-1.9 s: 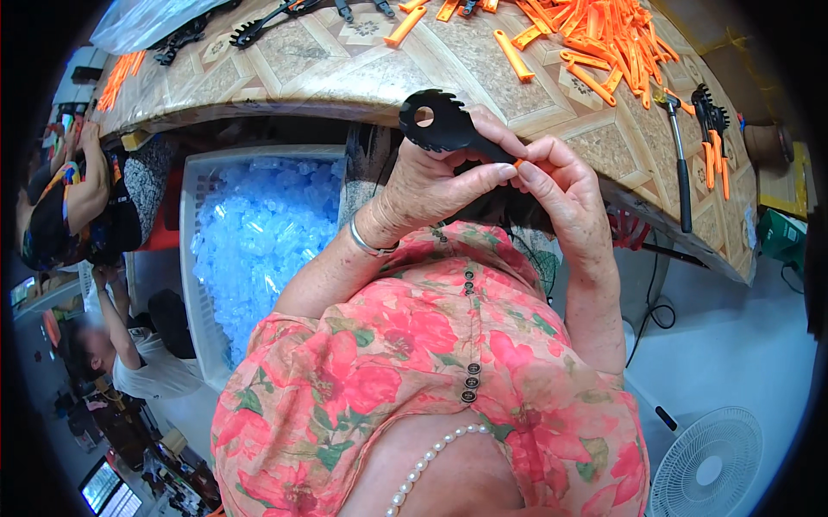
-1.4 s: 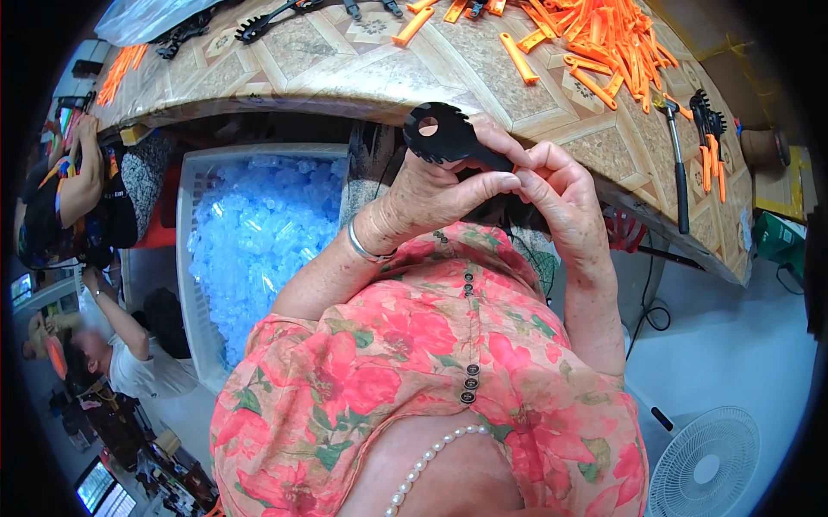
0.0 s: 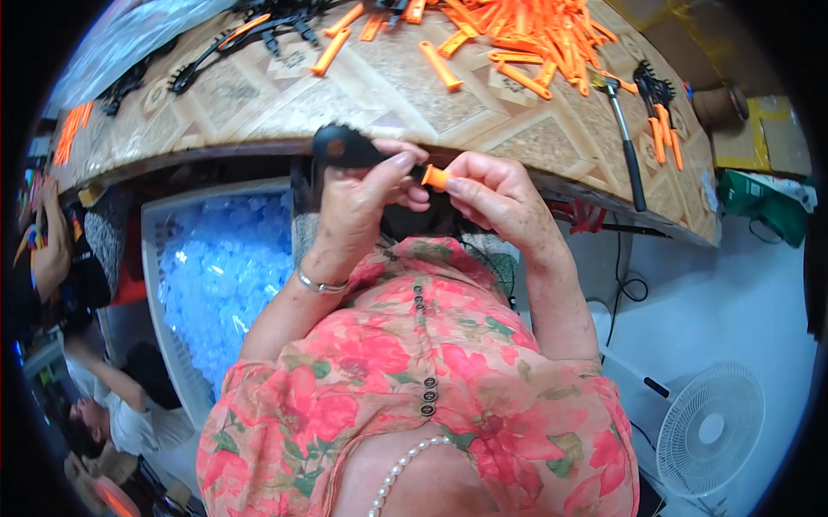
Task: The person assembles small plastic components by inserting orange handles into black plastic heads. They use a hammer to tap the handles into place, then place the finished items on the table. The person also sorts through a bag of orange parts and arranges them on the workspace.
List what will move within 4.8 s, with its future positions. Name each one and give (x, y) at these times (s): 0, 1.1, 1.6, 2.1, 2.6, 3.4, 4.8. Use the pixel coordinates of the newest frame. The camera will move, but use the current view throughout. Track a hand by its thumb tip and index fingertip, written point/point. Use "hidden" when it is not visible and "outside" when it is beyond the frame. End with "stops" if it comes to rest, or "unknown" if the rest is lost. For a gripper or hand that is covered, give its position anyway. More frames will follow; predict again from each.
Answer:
black pasta server with orange handle: (408, 168) (366, 147) (373, 147) (369, 146) (372, 152) (386, 150) (386, 151)
small hammer with black grip: (626, 140) (560, 158) (623, 137) (609, 137) (609, 137) (609, 137) (486, 154)
left hand: (407, 155)/(420, 154) (360, 142)/(372, 131) (373, 142)/(382, 130) (379, 146)/(383, 129) (312, 144)/(370, 166) (391, 155)/(408, 165) (395, 150)/(417, 154)
right hand: (449, 180)/(444, 190) (563, 179)/(558, 165) (616, 139)/(627, 126) (427, 138)/(411, 121) (427, 137)/(412, 125) (439, 131)/(426, 109) (501, 174)/(482, 137)

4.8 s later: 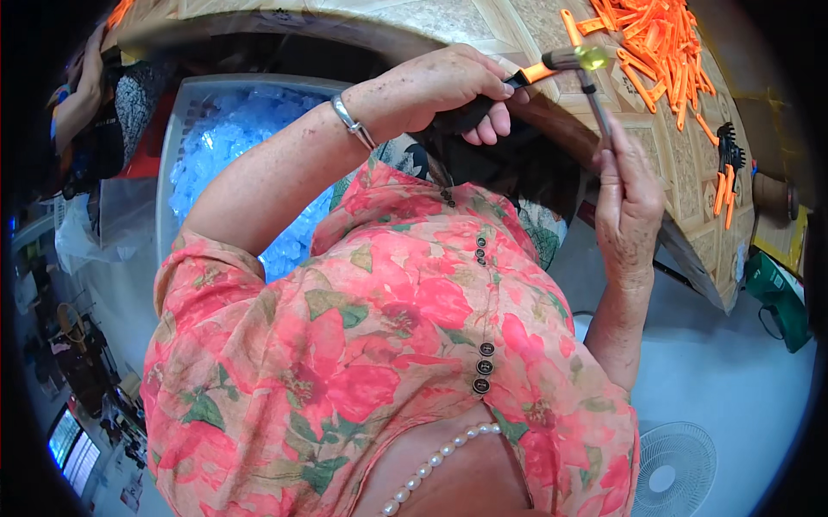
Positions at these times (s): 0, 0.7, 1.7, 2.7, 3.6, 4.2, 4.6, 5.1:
black pasta server with orange handle: (507, 84) (511, 82) (510, 79) (718, 161) (744, 229) stops
small hammer with black grip: (604, 129) (613, 125) (601, 118) (681, 164) stops
orange plastic handle half: (706, 129) (706, 129) (706, 129) (706, 129) (709, 141) (632, 99) (618, 98) (623, 92)
left hand: (512, 87)/(525, 102) (515, 86)/(524, 103) (511, 82)/(519, 102) (566, 98)/(599, 170) (571, 118)/(577, 132) outside outside outside
right hand: (603, 155)/(603, 114) (596, 144)/(596, 106) (610, 136)/(610, 101) (706, 198)/(707, 193) (704, 153)/(705, 152) (621, 112)/(634, 81) (625, 116)/(632, 84) (616, 97)/(621, 89)

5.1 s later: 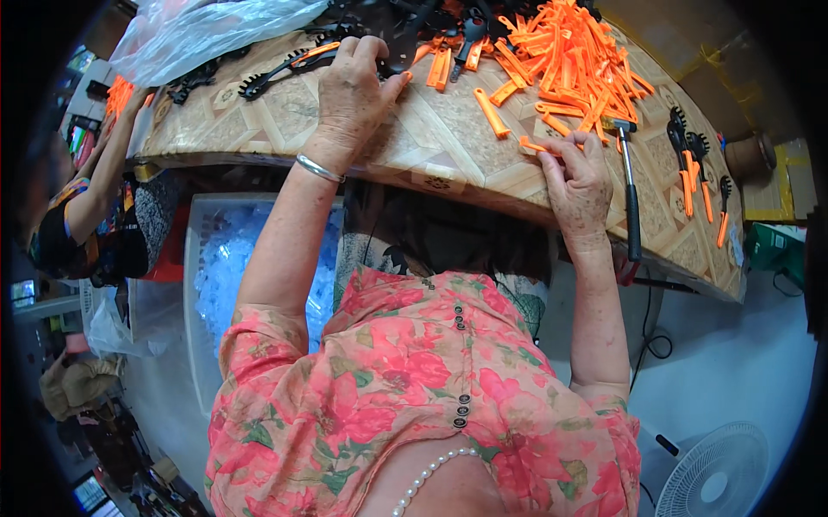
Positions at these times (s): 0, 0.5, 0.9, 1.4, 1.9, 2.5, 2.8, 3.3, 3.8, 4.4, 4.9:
black pasta server head: (388, 67) (390, 53) (456, 160) (492, 138) (443, 144) (438, 146) (441, 150) (452, 169) (441, 176) hidden hidden
orange plastic handle half: (546, 147) (548, 141) (549, 155) (519, 186) (510, 184) (505, 183) (513, 196) (527, 214) (519, 220) (498, 239) (488, 238)
left hand: (401, 73)/(382, 54) (386, 61)/(376, 47) (457, 142)/(475, 135) (491, 181)/(501, 168) (462, 156)/(475, 148) (468, 163)/(478, 150) (474, 169)/(485, 157) (494, 203)/(501, 185) (491, 215)/(498, 191) (467, 252)/(458, 234) (461, 249)/(449, 240)
right hand: (545, 153)/(547, 143) (555, 152)/(558, 144) (541, 162)/(546, 129) (508, 197)/(509, 187) (521, 193)/(517, 170) (514, 197)/(509, 168) (513, 197)/(515, 173) (508, 200)/(510, 191) (500, 209)/(508, 213) (484, 238)/(501, 237) (472, 240)/(490, 238)

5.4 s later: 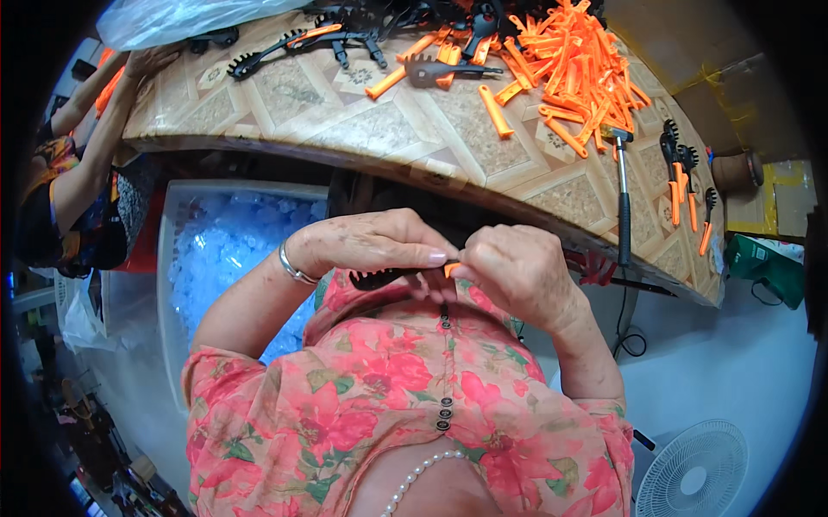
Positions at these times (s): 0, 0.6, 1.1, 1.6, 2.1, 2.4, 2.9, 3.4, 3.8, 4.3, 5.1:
black pasta server head: (392, 273) (408, 279) (428, 250) (432, 245) (434, 241) (434, 241) (428, 238) (432, 247) (436, 245) (439, 241) (440, 263)
orange plastic handle half: (454, 270) (457, 258) (479, 184) (478, 177) (475, 174) (475, 176) (463, 171) (473, 178) (476, 180) (477, 177) (494, 215)
orange plastic handle half: hidden hidden hidden hidden hidden hidden (580, 91) (536, 170) (568, 198) (543, 175) (508, 222)
left hand: (449, 262)/(457, 279) (442, 264)/(460, 269) (452, 224)/(468, 221) (454, 215)/(469, 214) (455, 214)/(471, 210) (455, 215)/(470, 211) (447, 207)/(461, 206) (455, 218)/(469, 212) (460, 215)/(473, 213) (461, 214)/(474, 211) (471, 246)/(484, 246)
right hand: (464, 275)/(478, 261) (471, 271)/(473, 239) (604, 123)/(602, 101) (603, 119)/(598, 101) (584, 144)/(581, 124) (551, 97)/(572, 85) (586, 114)/(588, 112) (564, 181)/(560, 169) (578, 168)/(581, 169) (544, 180)/(551, 166) (518, 228)/(509, 210)

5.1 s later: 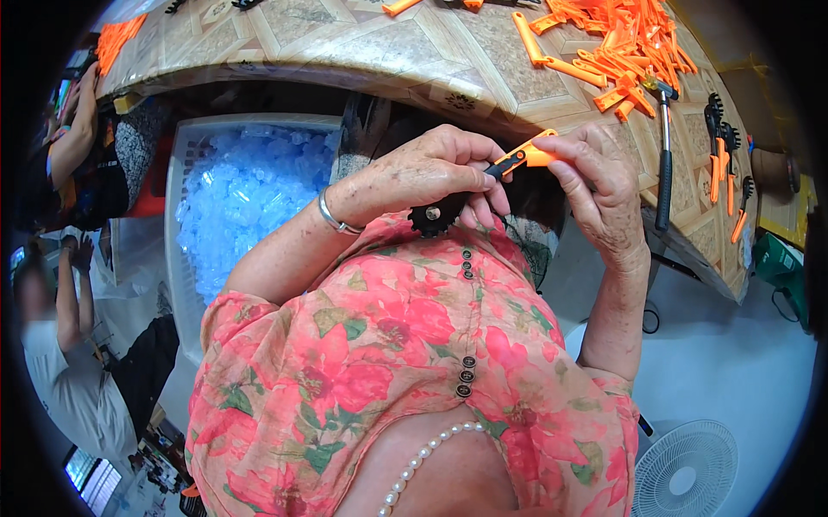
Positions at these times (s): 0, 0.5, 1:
black pasta server head: (459, 196) (449, 210) hidden
orange plastic handle half: (525, 149) (512, 177) (531, 172)
orange plastic handle half: (541, 158) (518, 182) (535, 179)
right hand: (552, 165)/(543, 143) (529, 186)/(517, 157) (530, 188)/(535, 152)

